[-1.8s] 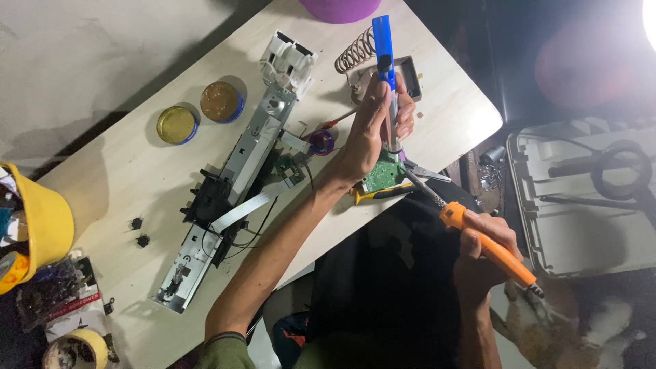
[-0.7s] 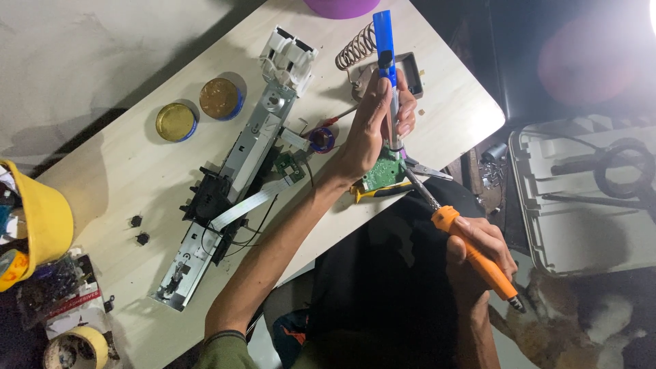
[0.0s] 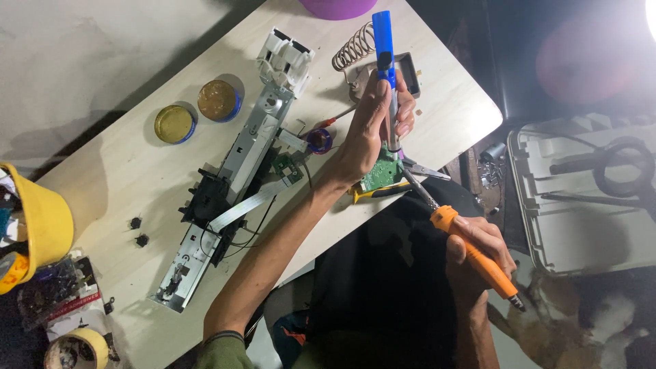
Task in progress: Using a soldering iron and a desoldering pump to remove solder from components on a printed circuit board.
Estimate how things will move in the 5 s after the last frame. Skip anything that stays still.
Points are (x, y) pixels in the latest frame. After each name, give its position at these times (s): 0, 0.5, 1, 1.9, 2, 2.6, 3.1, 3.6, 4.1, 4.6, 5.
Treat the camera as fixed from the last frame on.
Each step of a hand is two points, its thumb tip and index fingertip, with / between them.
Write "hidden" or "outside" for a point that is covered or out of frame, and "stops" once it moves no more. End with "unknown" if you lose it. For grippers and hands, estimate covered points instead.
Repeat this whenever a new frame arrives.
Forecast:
blue and silver desoldering pump: (387, 82) (392, 84) (402, 85) (404, 85) (390, 76) (306, 79) (278, 77) (297, 84) (307, 81) (306, 75) (367, 78)
orange soldering iron: (456, 231) (456, 231) (455, 231) (460, 230) (467, 232) (480, 227) (481, 226) (481, 225) (481, 225) stops
left hand: (387, 85)/(406, 94) (391, 89)/(412, 96) (402, 88)/(418, 101) (402, 92)/(418, 101) (388, 86)/(409, 86) (245, 53)/(314, 110) (215, 28)/(286, 116) (252, 28)/(295, 117) (289, 50)/(314, 83) (291, 50)/(317, 57) (359, 68)/(376, 55)
right hand: (454, 242)/(464, 226) (455, 239)/(461, 226) (452, 240)/(460, 227) (459, 238)/(468, 227) (470, 242)/(476, 229) (491, 237)/(490, 220) (491, 238)/(494, 217) (491, 235)/(495, 216) (491, 236)/(494, 216) (489, 235)/(492, 214) (486, 230)/(485, 214)

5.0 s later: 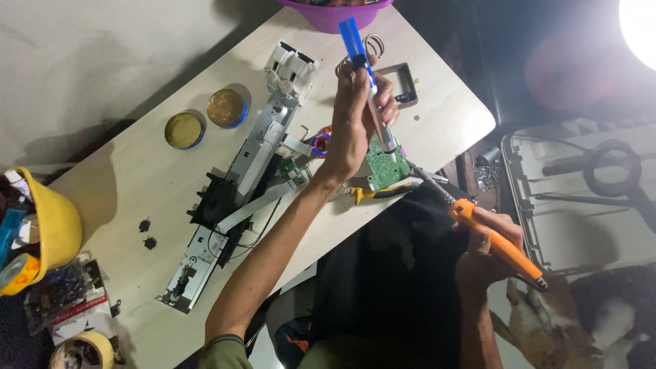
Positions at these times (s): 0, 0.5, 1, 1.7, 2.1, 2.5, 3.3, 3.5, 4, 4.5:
blue and silver desoldering pump: (369, 86) (388, 91) (384, 90) (393, 91) (387, 87) stops
left hand: (362, 77)/(377, 65) (387, 85)/(397, 74) (392, 89)/(395, 56) (391, 82)/(410, 84) (387, 82)/(404, 80) stops

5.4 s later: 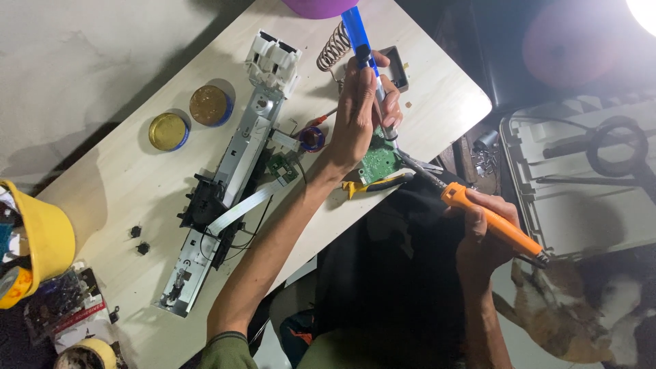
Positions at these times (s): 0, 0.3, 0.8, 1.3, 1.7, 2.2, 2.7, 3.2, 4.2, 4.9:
right hand: (478, 208)/(474, 196) (479, 209)/(477, 194) (478, 208)/(475, 194) (477, 207)/(473, 195) (476, 210)/(472, 197) (474, 209)/(472, 197) (462, 221)/(464, 203) (470, 213)/(470, 201) stops

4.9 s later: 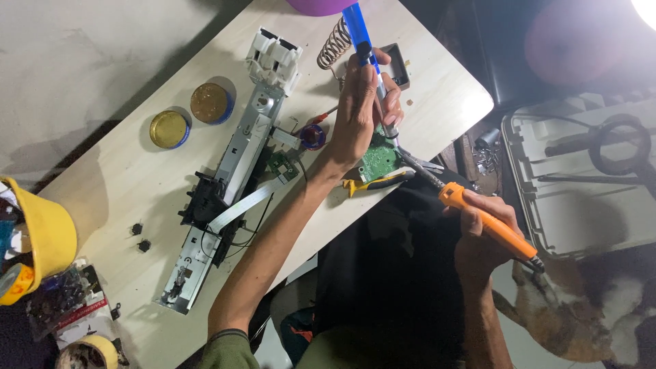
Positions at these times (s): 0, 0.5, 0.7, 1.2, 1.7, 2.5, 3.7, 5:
right hand: (472, 208)/(471, 197) (474, 208)/(473, 195) (475, 209)/(474, 196) (474, 206)/(473, 195) (474, 208)/(473, 193) (471, 212)/(470, 198) (462, 216)/(465, 203) (456, 219)/(461, 206)

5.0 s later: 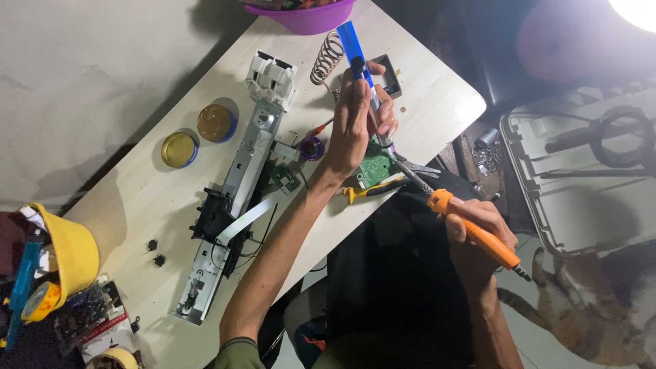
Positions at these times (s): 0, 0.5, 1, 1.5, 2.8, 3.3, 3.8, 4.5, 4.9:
blue and silver desoldering pump: (367, 86) (370, 86) (375, 85) (377, 86) (286, 100) (293, 101) (300, 102) (292, 91) (333, 91)
orange soldering iron: (454, 212) (454, 213) (454, 213) (452, 212) (480, 209) stops
left hand: (363, 83)/(384, 77) (367, 83)/(387, 77) (376, 85)/(395, 77) (378, 86)/(394, 86) (210, 69)/(287, 131) (238, 59)/(294, 133) (268, 67)/(299, 117) (282, 73)/(297, 63) (346, 82)/(338, 61)
right hand: (453, 219)/(458, 206) (452, 221)/(457, 206) (454, 219)/(457, 208) (452, 221)/(457, 207) (489, 214)/(491, 202) (489, 213)/(490, 201) (490, 212)/(489, 201) (491, 212)/(491, 199) (489, 213)/(490, 195)

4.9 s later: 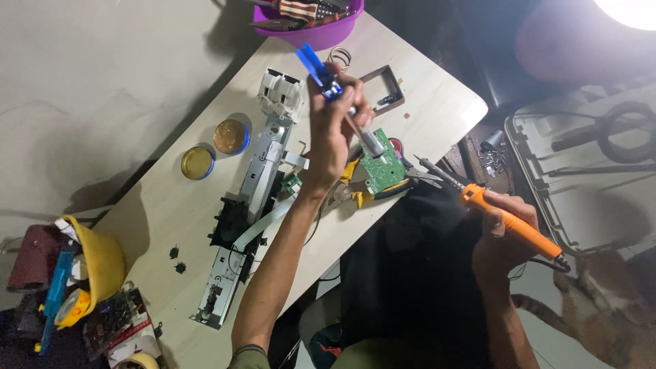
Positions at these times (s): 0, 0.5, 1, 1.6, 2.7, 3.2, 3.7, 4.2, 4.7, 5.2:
blue and silver desoldering pump: (338, 100) (365, 147) (368, 144) (367, 145) (360, 111) (374, 96) (369, 100) (366, 99) stops
orange soldering iron: (487, 206) (491, 201) (457, 174) (451, 162) (494, 191) (495, 203) (485, 208) (471, 206) stops
left hand: (350, 92)/(342, 73) (395, 195)/(381, 126) (388, 190)/(374, 134) (385, 190)/(373, 131) (382, 115)/(385, 78) (390, 86)/(371, 44) (380, 86)/(367, 49) (375, 90)/(361, 52) (374, 93)/(361, 56) (374, 94)/(364, 57)
right hand: (495, 210)/(495, 194) (499, 209)/(499, 193) (432, 192)/(437, 175) (435, 172)/(432, 157) (468, 207)/(499, 167) (494, 217)/(505, 187) (496, 219)/(488, 195) (480, 212)/(477, 196) (476, 209)/(477, 194) (475, 208)/(475, 193)

